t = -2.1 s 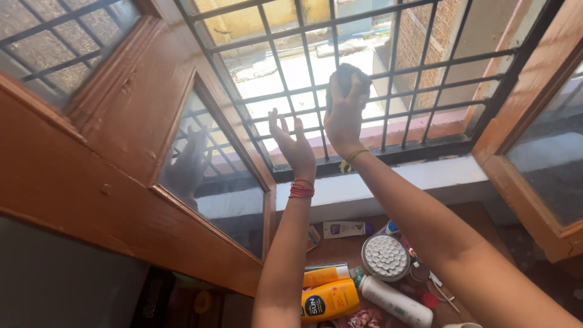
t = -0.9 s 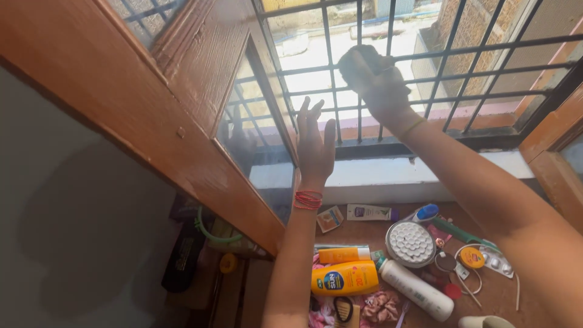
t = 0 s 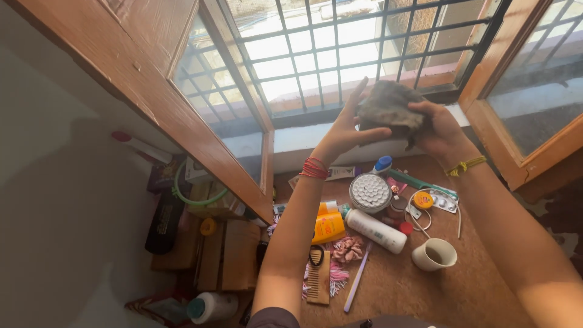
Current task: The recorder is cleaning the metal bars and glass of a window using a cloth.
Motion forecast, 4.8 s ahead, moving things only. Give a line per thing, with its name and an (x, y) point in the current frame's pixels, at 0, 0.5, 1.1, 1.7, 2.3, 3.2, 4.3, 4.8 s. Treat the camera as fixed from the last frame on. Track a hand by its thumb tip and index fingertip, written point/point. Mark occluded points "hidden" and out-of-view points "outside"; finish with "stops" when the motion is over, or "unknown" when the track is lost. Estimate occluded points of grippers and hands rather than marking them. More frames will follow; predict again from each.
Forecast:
dark grey-green cleaning cloth: (390, 108) (387, 134) (377, 126) (380, 114) (382, 61) (370, 10) (373, 17) outside
left hand: (384, 128)/(367, 83) (371, 138)/(376, 125) (358, 90)/(355, 92) (346, 105)/(341, 96) (325, 64)/(305, 63) outside (342, 4)/outside outside
right hand: (412, 104)/(397, 94) (406, 112)/(391, 116) (380, 145)/(380, 103) (436, 37)/(443, 36) (441, 14)/(435, 21) outside outside/(395, 3) outside

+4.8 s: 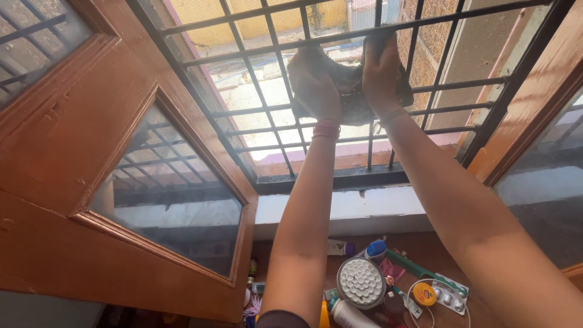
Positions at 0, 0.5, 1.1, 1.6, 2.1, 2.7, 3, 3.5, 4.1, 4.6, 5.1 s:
dark grey-green cleaning cloth: (349, 87) (349, 103) (353, 117) (380, 98) (386, 88) (383, 101) (377, 103) (420, 92) (417, 72) (417, 59) (415, 74)
left hand: (312, 59)/(302, 44) (317, 96)/(312, 82) (314, 116)/(320, 104) (354, 74)/(330, 58) (377, 54)/(368, 40) (369, 91)/(364, 73) (367, 105)/(371, 96) (390, 66)/(372, 59) (395, 40)/(393, 28) (413, 40)/(408, 31) (412, 73)/(404, 73)
right hand: (372, 38)/(369, 41) (368, 82)/(376, 80) (386, 117)/(381, 118) (406, 51)/(414, 46) (401, 33)/(405, 29) (401, 88)/(402, 81) (392, 126)/(389, 125) (451, 53)/(451, 46) (435, 30)/(429, 31) (431, 29)/(434, 26) (427, 63)/(429, 64)

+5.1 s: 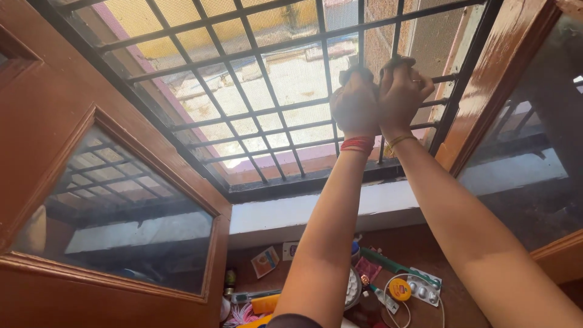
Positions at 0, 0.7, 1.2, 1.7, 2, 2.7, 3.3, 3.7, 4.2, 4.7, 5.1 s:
dark grey-green cleaning cloth: (376, 80) (376, 119) (321, 162) (313, 141) (314, 144) (319, 158) (320, 174) (322, 169) (324, 186) (325, 192) (323, 185)
left hand: (372, 80)/(365, 80) (361, 144)/(361, 145) (296, 160)/(297, 153) (285, 124)/(288, 129) (288, 131)/(285, 134) (288, 147)/(288, 150) (292, 156)/(289, 157) (296, 148)/(291, 149) (290, 162)/(288, 163) (294, 180)/(292, 180) (298, 164)/(297, 166)
right hand: (387, 69)/(390, 69) (384, 127)/(385, 126) (341, 142)/(350, 135) (328, 105)/(334, 110) (329, 108)/(335, 110) (342, 143)/(347, 139) (338, 138)/(342, 136) (332, 135)/(340, 137) (345, 156)/(349, 157) (348, 165)/(353, 167) (334, 152)/(338, 156)

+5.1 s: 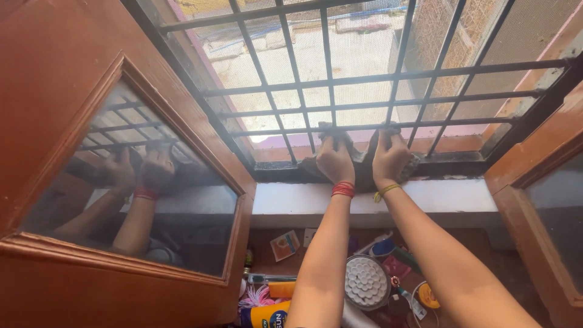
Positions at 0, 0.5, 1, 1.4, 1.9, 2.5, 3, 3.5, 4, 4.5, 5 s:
dark grey-green cleaning cloth: (363, 164) (358, 166) (363, 166) (367, 158) (359, 163) (357, 168) (365, 165) (370, 160) (393, 158) (387, 153) (391, 151)
left hand: (339, 138)/(337, 140) (339, 157)/(336, 157) (335, 161)/(332, 164) (319, 145)/(320, 150) (312, 150)/(311, 155) (313, 163)/(312, 163) (311, 160)/(303, 159) (328, 153)/(321, 149) (329, 152)/(324, 143) (342, 151)/(341, 162) (378, 135)/(374, 138)
right hand: (382, 128)/(385, 133) (375, 151)/(382, 155) (394, 158)/(398, 164) (413, 134)/(417, 139) (405, 137)/(408, 144) (397, 153)/(401, 154) (428, 152)/(424, 150) (428, 135)/(444, 124) (471, 141)/(478, 136) (432, 129)/(439, 123) (427, 125)/(429, 124)

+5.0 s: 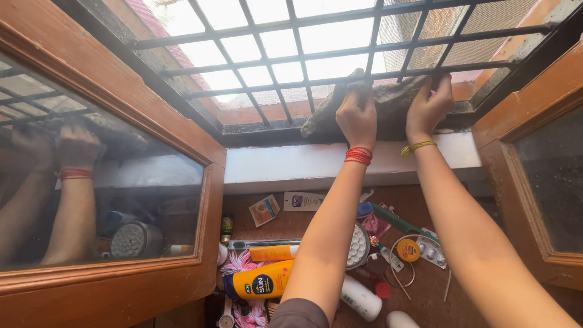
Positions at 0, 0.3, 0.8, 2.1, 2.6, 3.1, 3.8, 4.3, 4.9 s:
dark grey-green cleaning cloth: (384, 108) (389, 107) (389, 113) (291, 102) (285, 110) (285, 112) (273, 104) (274, 75) (276, 67)
left hand: (370, 89)/(365, 93) (373, 95)/(368, 95) (368, 125)/(370, 116) (277, 87)/(277, 85) (268, 90)/(268, 88) (268, 108)/(272, 109) (248, 94)/(248, 91) (264, 67)/(259, 68) (262, 56)/(255, 59)
right hand: (429, 74)/(430, 73) (431, 81)/(438, 72) (428, 105)/(435, 100) (298, 80)/(301, 78) (292, 101)/(296, 90) (293, 109)/(294, 101) (298, 81)/(306, 68) (282, 56)/(287, 65) (284, 62)/(294, 51)

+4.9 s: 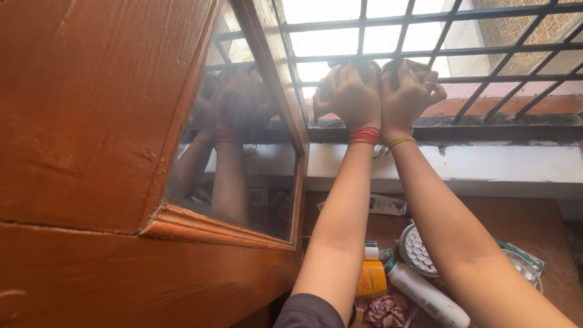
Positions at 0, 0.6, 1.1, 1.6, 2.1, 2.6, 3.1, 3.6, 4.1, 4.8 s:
dark grey-green cleaning cloth: (379, 77) (384, 96) (381, 61) (387, 59) (393, 73) (400, 14) (396, 19) (400, 45) (414, 186) (489, 319)
left hand: (368, 64)/(357, 67) (347, 74)/(342, 60) (371, 39)/(355, 33) (372, 42)/(359, 34) (348, 55)/(343, 41) outside outside (372, 37)/(377, 22) (389, 143)/(386, 127) (537, 293)/(516, 259)
right hand: (388, 72)/(400, 62) (429, 70)/(425, 62) (404, 36)/(411, 26) (409, 37)/(415, 30) (442, 29)/(447, 15) outside outside (430, 19)/(425, 3) (456, 154)/(439, 140) (535, 318)/(536, 257)

